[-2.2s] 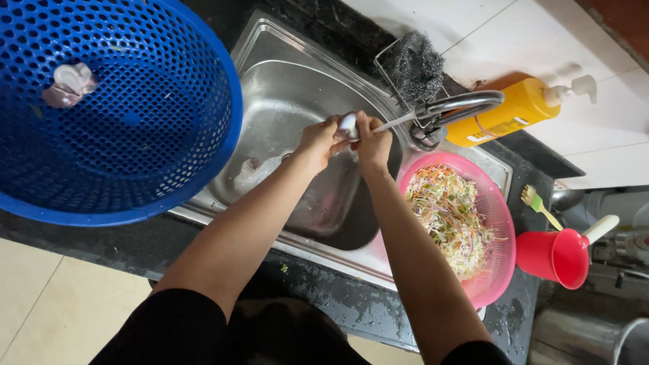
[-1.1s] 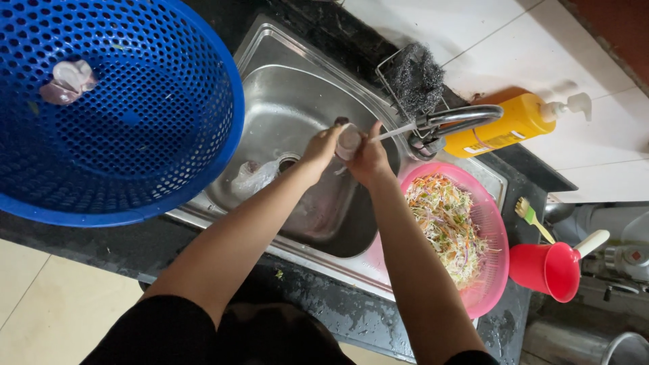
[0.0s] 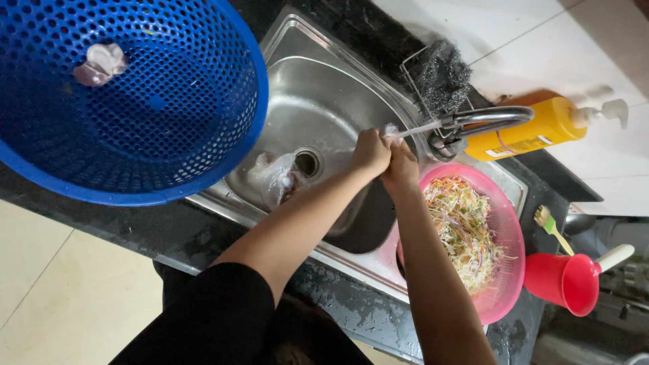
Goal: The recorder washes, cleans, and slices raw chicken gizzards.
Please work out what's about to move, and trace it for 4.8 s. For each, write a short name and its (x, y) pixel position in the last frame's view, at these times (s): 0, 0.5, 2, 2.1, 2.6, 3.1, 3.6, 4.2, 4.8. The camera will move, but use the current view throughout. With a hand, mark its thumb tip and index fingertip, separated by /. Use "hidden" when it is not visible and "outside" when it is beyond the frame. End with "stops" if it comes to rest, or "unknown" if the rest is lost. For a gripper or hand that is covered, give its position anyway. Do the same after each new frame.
raw gizzard with bluish-white patch: (389, 135) (393, 135) (388, 133) (397, 135) (368, 129) (249, 68) (148, 110) stops
plump pinkish-purple raw gizzard: hidden hidden hidden hidden hidden hidden hidden (347, 164) (371, 139)
left hand: (389, 138)/(386, 141) (396, 124)/(385, 139) (389, 126)/(388, 130) (391, 142)/(389, 137) (369, 124)/(360, 142) (263, 55)/(247, 76) (207, 111)/(203, 94) (341, 164)/(342, 155) (377, 126)/(377, 119)
right hand: (392, 143)/(386, 134) (407, 127)/(391, 150) (397, 133)/(385, 132) (399, 139)/(390, 135) (377, 131)/(378, 141) (330, 182)/(328, 177) (287, 207)/(283, 188) (356, 146)/(343, 153) (385, 124)/(375, 142)

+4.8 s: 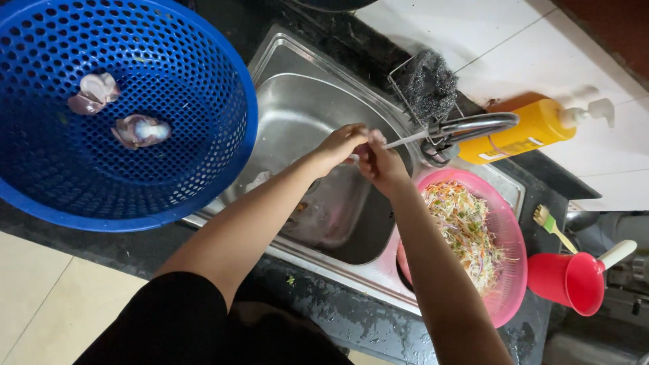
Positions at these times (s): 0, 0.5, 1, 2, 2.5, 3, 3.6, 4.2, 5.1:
plump pinkish-purple raw gizzard: (363, 148) (352, 126) (379, 137) (361, 128) (359, 143) (369, 139) (361, 139) (364, 146) (379, 144)
left hand: (367, 135)/(367, 128) (360, 116)/(360, 137) (381, 127)/(388, 148) (365, 133)/(369, 138) (344, 119)/(352, 135) (353, 138)/(356, 141) (358, 133)/(363, 141) (356, 117)/(355, 129) (357, 124)/(355, 146)
right hand: (376, 133)/(367, 150) (366, 138)/(362, 148) (388, 135)/(377, 134) (369, 126)/(368, 136) (374, 127)/(368, 128) (381, 121)/(365, 137) (368, 126)/(360, 131) (385, 124)/(360, 135) (407, 129)/(384, 143)

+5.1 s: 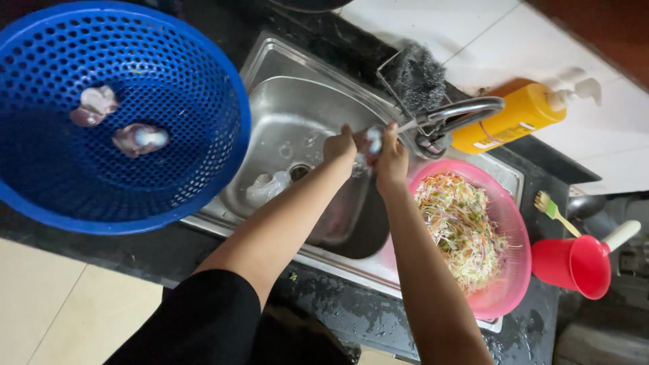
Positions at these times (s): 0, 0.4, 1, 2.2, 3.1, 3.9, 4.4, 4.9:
plump pinkish-purple raw gizzard: (369, 141) (365, 136) (391, 160) (391, 130) (403, 146) (261, 100) (193, 133) (124, 166)
left hand: (347, 123)/(346, 145) (368, 124)/(368, 125) (359, 114)/(387, 139) (393, 154)/(392, 134) (409, 119)/(412, 132) (266, 100)/(258, 115) (161, 137)/(146, 118) (286, 188)/(291, 183)
right hand: (394, 125)/(373, 140) (384, 127)/(361, 131) (407, 135)/(387, 134) (405, 131)/(397, 126) (417, 141)/(405, 144) (317, 167)/(312, 162) (288, 227)/(284, 218) (287, 220)/(286, 218)

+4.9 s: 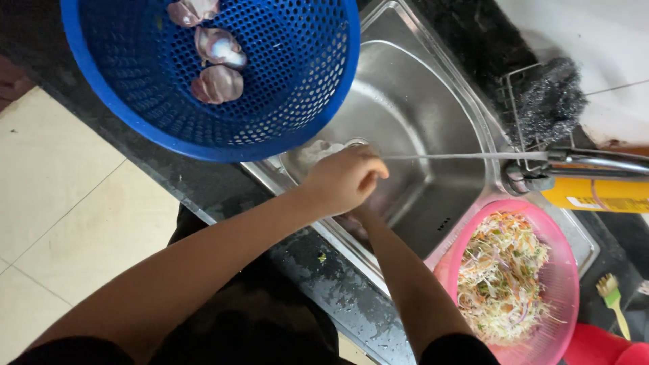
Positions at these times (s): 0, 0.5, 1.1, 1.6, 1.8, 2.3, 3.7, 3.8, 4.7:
small dark red giblet pieces: hidden (435, 160) (463, 175) (453, 160) (419, 147) (424, 155) (446, 171) (447, 169) (449, 174)
left hand: (375, 179)/(381, 176) (420, 138)/(421, 145) (476, 158)/(489, 162) (458, 136)/(461, 153) (414, 117)/(436, 135) (428, 138)/(440, 137) (455, 141)/(454, 163) (452, 151)/(451, 158) (460, 158)/(471, 164)
right hand: (338, 197)/(337, 195) (459, 148)/(443, 145) (505, 147)/(499, 136) (461, 154)/(458, 149) (469, 141)/(456, 134) (475, 140)/(465, 130) (469, 156)/(471, 149) stops

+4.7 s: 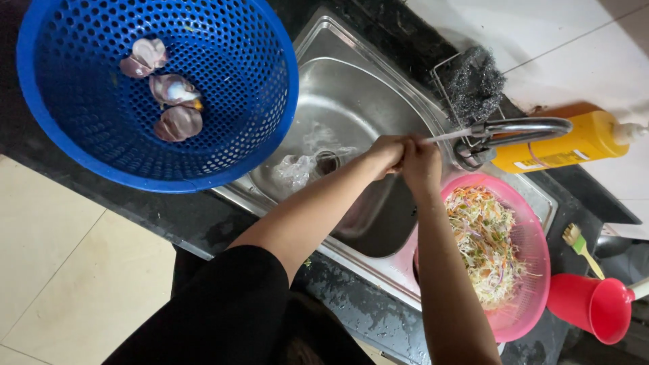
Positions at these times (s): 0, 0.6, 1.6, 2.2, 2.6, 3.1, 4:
small dark red giblet pieces: (402, 158) (376, 159) (422, 151) (411, 140) (425, 152) (353, 95) (133, 101)
clear plastic bag: (292, 172) (292, 172) (292, 172) (292, 172) (292, 172) (292, 172) (271, 155)
left hand: (408, 142)/(419, 146) (380, 146)/(380, 148) (428, 129)/(433, 130) (393, 125)/(396, 131) (426, 130)/(437, 142) (356, 115)/(370, 105) (321, 194)/(332, 177)
right hand: (412, 139)/(414, 131) (402, 131)/(398, 131) (429, 146)/(431, 137) (414, 131)/(409, 127) (442, 133)/(428, 139) (393, 153)/(390, 146) (298, 173)/(293, 157)

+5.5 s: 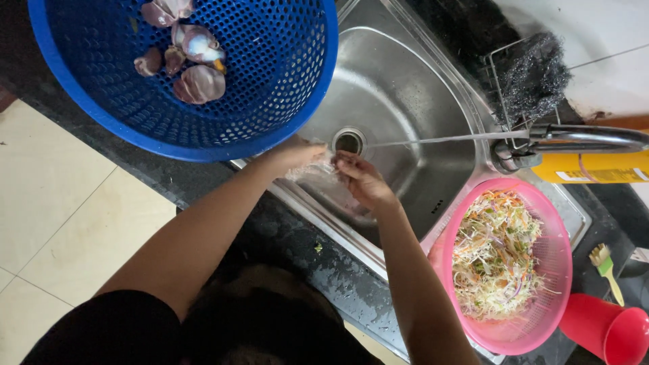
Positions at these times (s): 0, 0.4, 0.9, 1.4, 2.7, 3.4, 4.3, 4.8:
small reddish-brown giblet: (344, 162) (378, 158) (412, 141) (419, 132) (435, 139) (419, 119) (427, 127) (431, 127)
clear plastic bag: (312, 164) (298, 163) (294, 135) stops
left hand: (326, 146)/(323, 151) (306, 152)/(294, 143) (412, 120)/(417, 132) (423, 118)/(428, 128) (445, 132)/(448, 122) (421, 111)/(422, 114) (436, 118)/(431, 125) (437, 125)/(429, 111)
right hand: (342, 163)/(335, 153) (382, 144)/(378, 149) (434, 132)/(417, 129) (451, 127)/(439, 124) (500, 158)/(490, 154) (439, 121)/(417, 114) (445, 153)/(436, 163) (453, 146)/(439, 149)

